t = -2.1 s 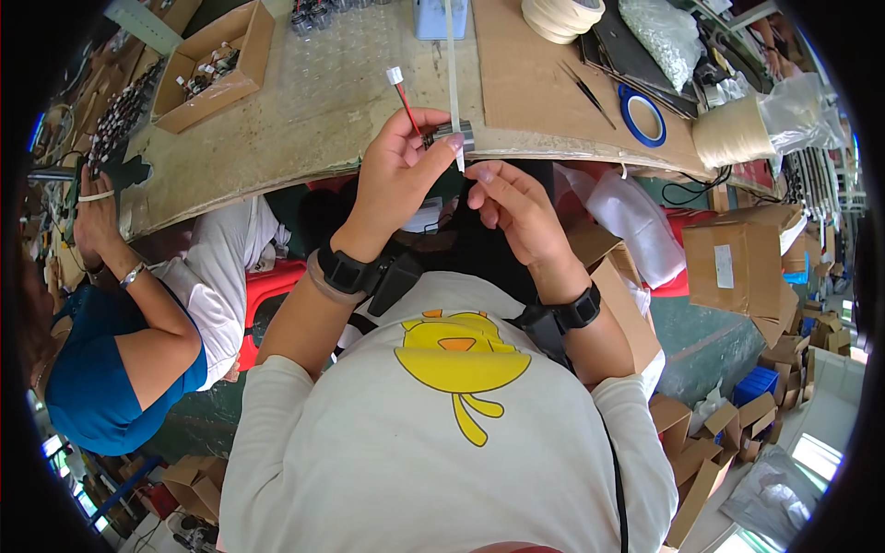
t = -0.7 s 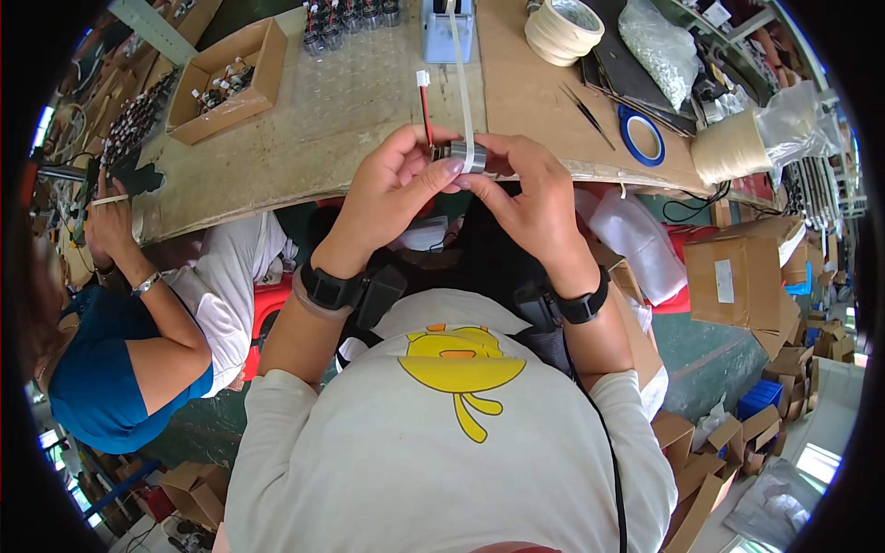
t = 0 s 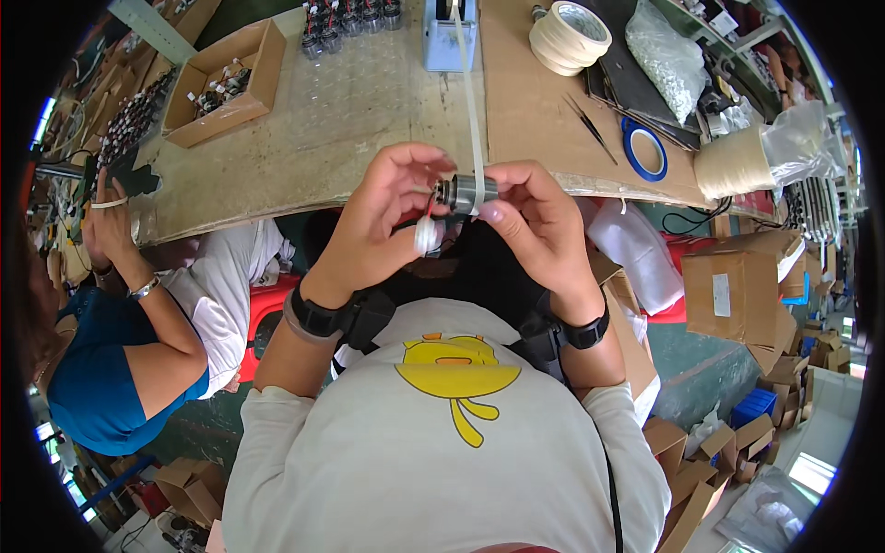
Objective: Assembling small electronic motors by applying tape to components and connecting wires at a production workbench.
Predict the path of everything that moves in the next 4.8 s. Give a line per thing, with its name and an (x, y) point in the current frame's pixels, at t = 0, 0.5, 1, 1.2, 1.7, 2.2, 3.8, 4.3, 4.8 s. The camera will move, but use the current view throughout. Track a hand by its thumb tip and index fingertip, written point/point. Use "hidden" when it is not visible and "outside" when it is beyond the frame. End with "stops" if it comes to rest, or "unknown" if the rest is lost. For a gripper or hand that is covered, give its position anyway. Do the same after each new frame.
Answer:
small metal motor with red wires and white plug: (467, 194) (459, 192) (459, 223) (459, 227) (448, 209) (444, 184) (367, 177) (223, 85) hidden
narrow white tape strip: (470, 105) (461, 107) (463, 138) (464, 139) (455, 122) (451, 97) (445, 73) (461, 86) (467, 81)
left hand: (442, 223)/(443, 170) (452, 204)/(450, 177) (452, 250)/(446, 204) (446, 245)/(445, 199) (448, 226)/(445, 197) (416, 187)/(423, 152) (360, 165)/(370, 159) (217, 60)/(227, 63) (331, 30)/(313, 29)
right hand: (483, 214)/(483, 179) (476, 211)/(484, 167) (482, 235)/(484, 199) (483, 235)/(480, 207) (471, 227)/(478, 189) (463, 205)/(464, 167) (452, 156)/(444, 144) (475, 168)/(468, 157) (480, 171)/(477, 154)

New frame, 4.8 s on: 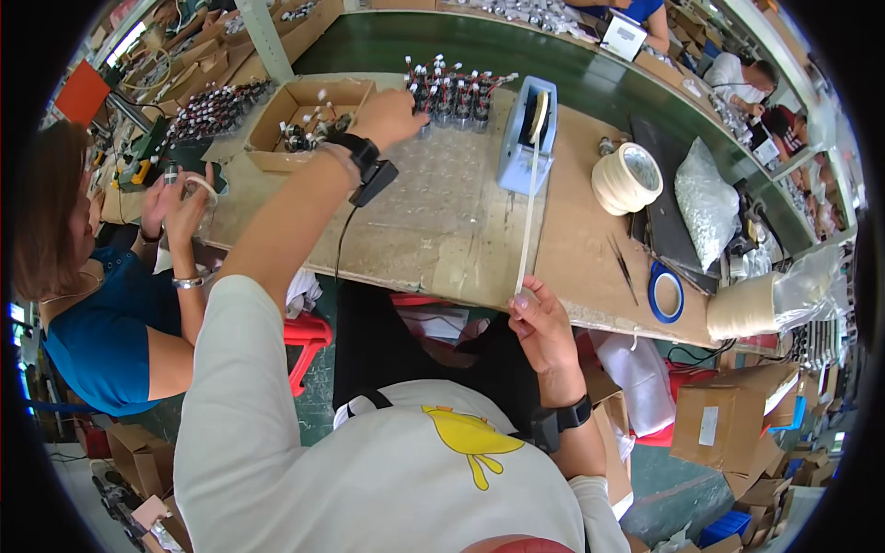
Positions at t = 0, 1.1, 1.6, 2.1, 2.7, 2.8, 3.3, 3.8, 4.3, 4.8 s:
small metal motor with red wires and white plug: (423, 124) (525, 262) (528, 271) (527, 268) (517, 267) (518, 270) (492, 271) (489, 270) (495, 262) (490, 278)
narrow white tape strip: (530, 214) (542, 213) (538, 212) (535, 211) (532, 211) (532, 208) (519, 203) (512, 210) (520, 201) (513, 209)
left hand: (421, 116)/(405, 108) (515, 248)/(524, 246) (518, 260)/(524, 258) (514, 258)/(523, 256) (510, 254)/(519, 259) (507, 257)/(517, 262) (474, 254)/(488, 260) (472, 255)/(486, 261) (476, 250)/(490, 258) (478, 261)/(491, 265)
right hand: (520, 299)/(520, 280) (553, 269)/(572, 239) (540, 286)/(558, 260) (533, 284)/(543, 268) (526, 272)/(550, 241) (525, 282)/(548, 252) (560, 447)/(571, 465) (490, 506)/(486, 523) (420, 507)/(404, 514) (391, 494)/(368, 493)

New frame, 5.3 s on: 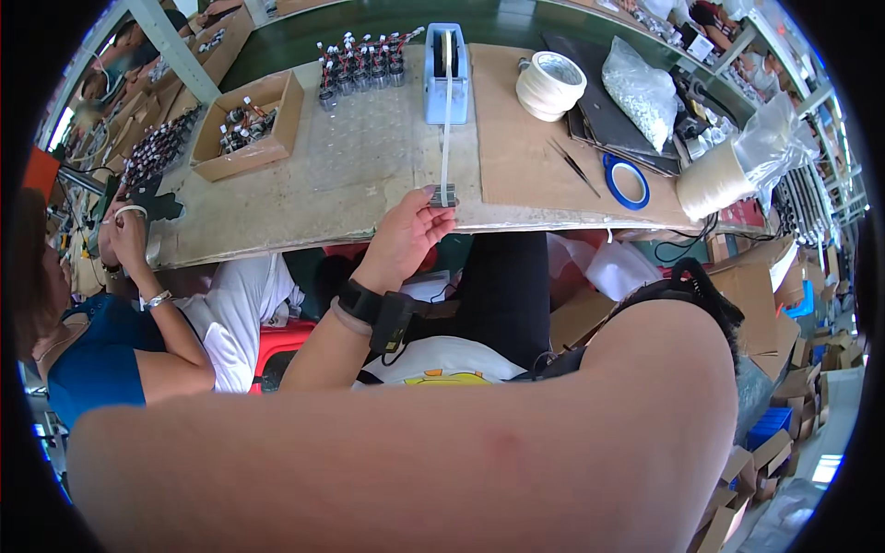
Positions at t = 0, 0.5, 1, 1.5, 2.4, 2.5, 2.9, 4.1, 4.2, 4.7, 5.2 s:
small metal motor with red wires and white plug: (441, 196) (449, 199) (444, 195) (444, 194) (463, 179) (469, 193) (476, 213) (465, 217) (463, 218) (470, 211) (465, 206)
narrow white tape strip: (447, 133) (453, 134) (447, 129) (448, 133) (460, 119) (464, 126) (474, 144) (461, 144) (460, 144) (463, 136) (463, 135)
left hand: (425, 190)/(441, 193) (433, 190)/(446, 194) (426, 191)/(442, 193) (426, 190)/(441, 195) (444, 169)/(465, 170) (451, 183)/(472, 184) (466, 217)/(468, 199) (462, 234)/(460, 202) (459, 235)/(458, 201) (451, 206)/(457, 198) (453, 214)/(447, 189)
right hand: (313, 370)/(285, 359) (257, 393)/(232, 386) (233, 410)/(213, 406) (163, 441)/(153, 435) (519, 175)/(485, 183) (510, 181)/(477, 182) (508, 210)/(486, 198) (485, 221)/(475, 205) (480, 225)/(471, 211) (482, 226)/(483, 198) (480, 222)/(477, 198)

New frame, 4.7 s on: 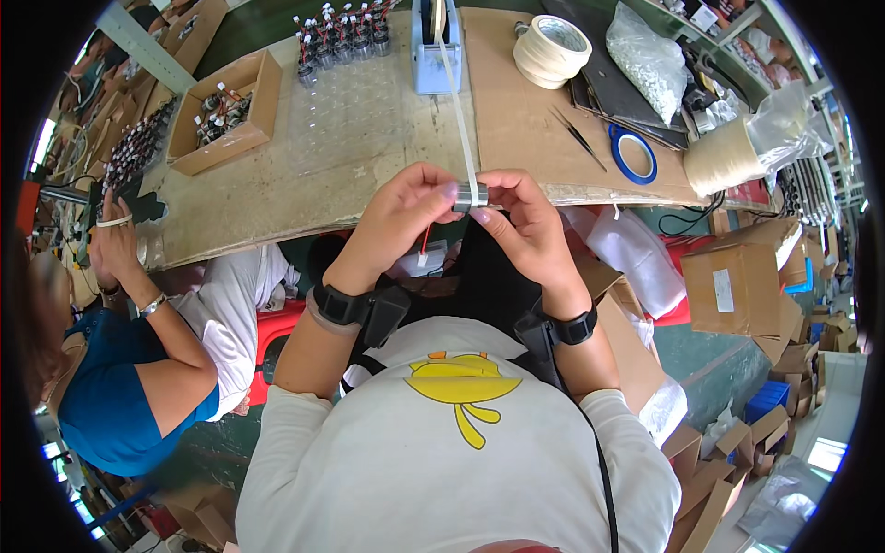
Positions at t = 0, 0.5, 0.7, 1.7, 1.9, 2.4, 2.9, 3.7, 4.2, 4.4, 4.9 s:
small metal motor with red wires and white plug: (467, 196) (463, 194) (461, 198) (448, 198) (444, 196) (433, 190) (425, 187) (255, 140) hidden hidden hidden
small metal motor with red wires and white plug: (308, 76) (308, 76) (308, 76) (308, 76) (308, 76) (308, 76) (308, 76) (308, 76) (308, 76) (307, 76) (343, 61)
left hand: (447, 192)/(452, 181) (450, 204)/(442, 176) (414, 178)/(402, 156) (426, 190)/(442, 179) (439, 197)/(443, 182) (432, 200)/(433, 178) (435, 190)/(430, 177) (245, 132)/(257, 134) (272, 52)/(267, 50) (308, 65)/(292, 66) (325, 55)/(331, 59)
right hand: (482, 213)/(481, 182) (479, 210)/(475, 183) (478, 214)/(479, 180) (467, 217)/(470, 181) (465, 209)/(469, 169) (457, 170)/(461, 127) (448, 178)/(463, 131) (468, 184)/(467, 160) (482, 182)/(476, 164) (481, 186)/(474, 169) (471, 185)/(470, 163)

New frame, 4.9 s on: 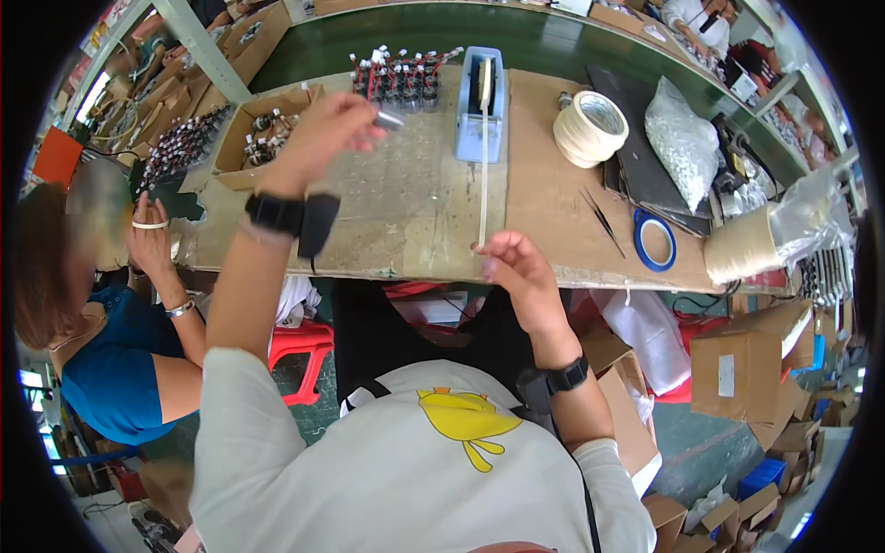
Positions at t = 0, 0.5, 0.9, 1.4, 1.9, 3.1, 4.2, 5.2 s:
small metal motor with red wires and white plug: (386, 120) (479, 240) (486, 244) (487, 238) (484, 227) (477, 236) (472, 299) (477, 264)
narrow white tape strip: (484, 180) (494, 181) (492, 187) (489, 184) (486, 182) (478, 173) (478, 218) (480, 191)
left hand: (370, 109)/(376, 112) (463, 236)/(480, 223) (476, 237)/(487, 223) (477, 236)/(486, 219) (484, 227)/(483, 214) (468, 214)/(480, 229) (463, 313)/(466, 282) (445, 260)/(446, 245)
right hand: (489, 259)/(492, 237) (510, 245)/(529, 211) (502, 263)/(515, 231) (496, 263)/(511, 232) (511, 253)/(510, 240) (478, 256)/(491, 225) (491, 312)/(488, 287) (489, 282)/(491, 256)

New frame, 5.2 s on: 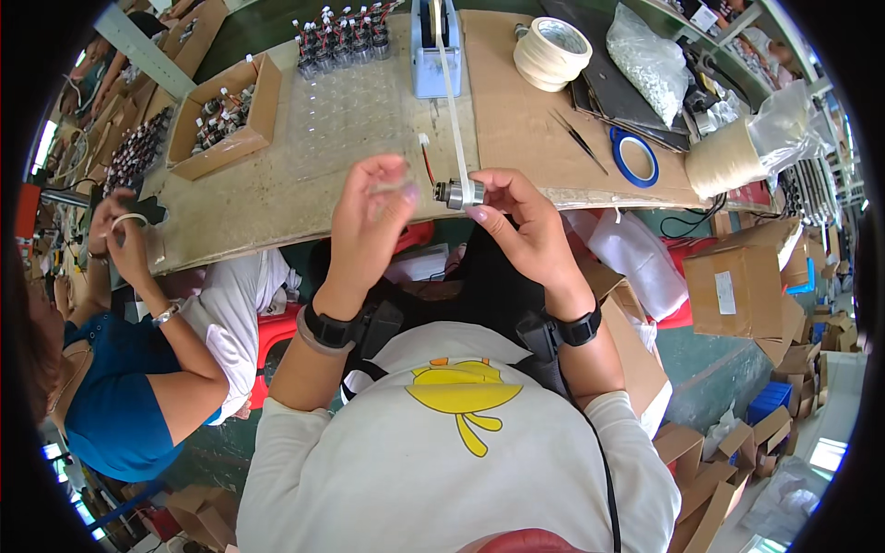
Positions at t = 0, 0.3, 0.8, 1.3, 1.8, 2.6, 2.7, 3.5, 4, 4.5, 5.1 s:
small metal motor with red wires and white plug: (460, 194) (451, 199) (429, 230) (408, 211) (407, 201) (425, 192) (430, 192) (428, 170) (431, 168) (434, 177) (207, 104)
narrow white tape strip: (454, 116) (444, 120) (440, 137) (426, 127) (423, 120) (432, 114) (435, 116) (444, 100) (441, 97) (442, 90) (452, 99)
left hand: (426, 192)/(424, 178) (435, 194)/(443, 196) (408, 223)/(420, 235) (377, 206)/(403, 212) (394, 200)/(407, 192) (418, 207)/(422, 175) (424, 208)/(424, 174) (429, 184)/(430, 158) (436, 179)/(436, 157) (424, 174)/(426, 166) (206, 94)/(207, 96)
right hand: (476, 211)/(474, 183) (467, 214)/(460, 185) (448, 230)/(435, 227) (426, 218)/(417, 208) (423, 216)/(419, 192) (445, 210)/(446, 176) (446, 216)/(444, 181) (461, 147)/(448, 145) (446, 160)/(446, 146) (453, 153)/(452, 147) (473, 166)/(470, 157)

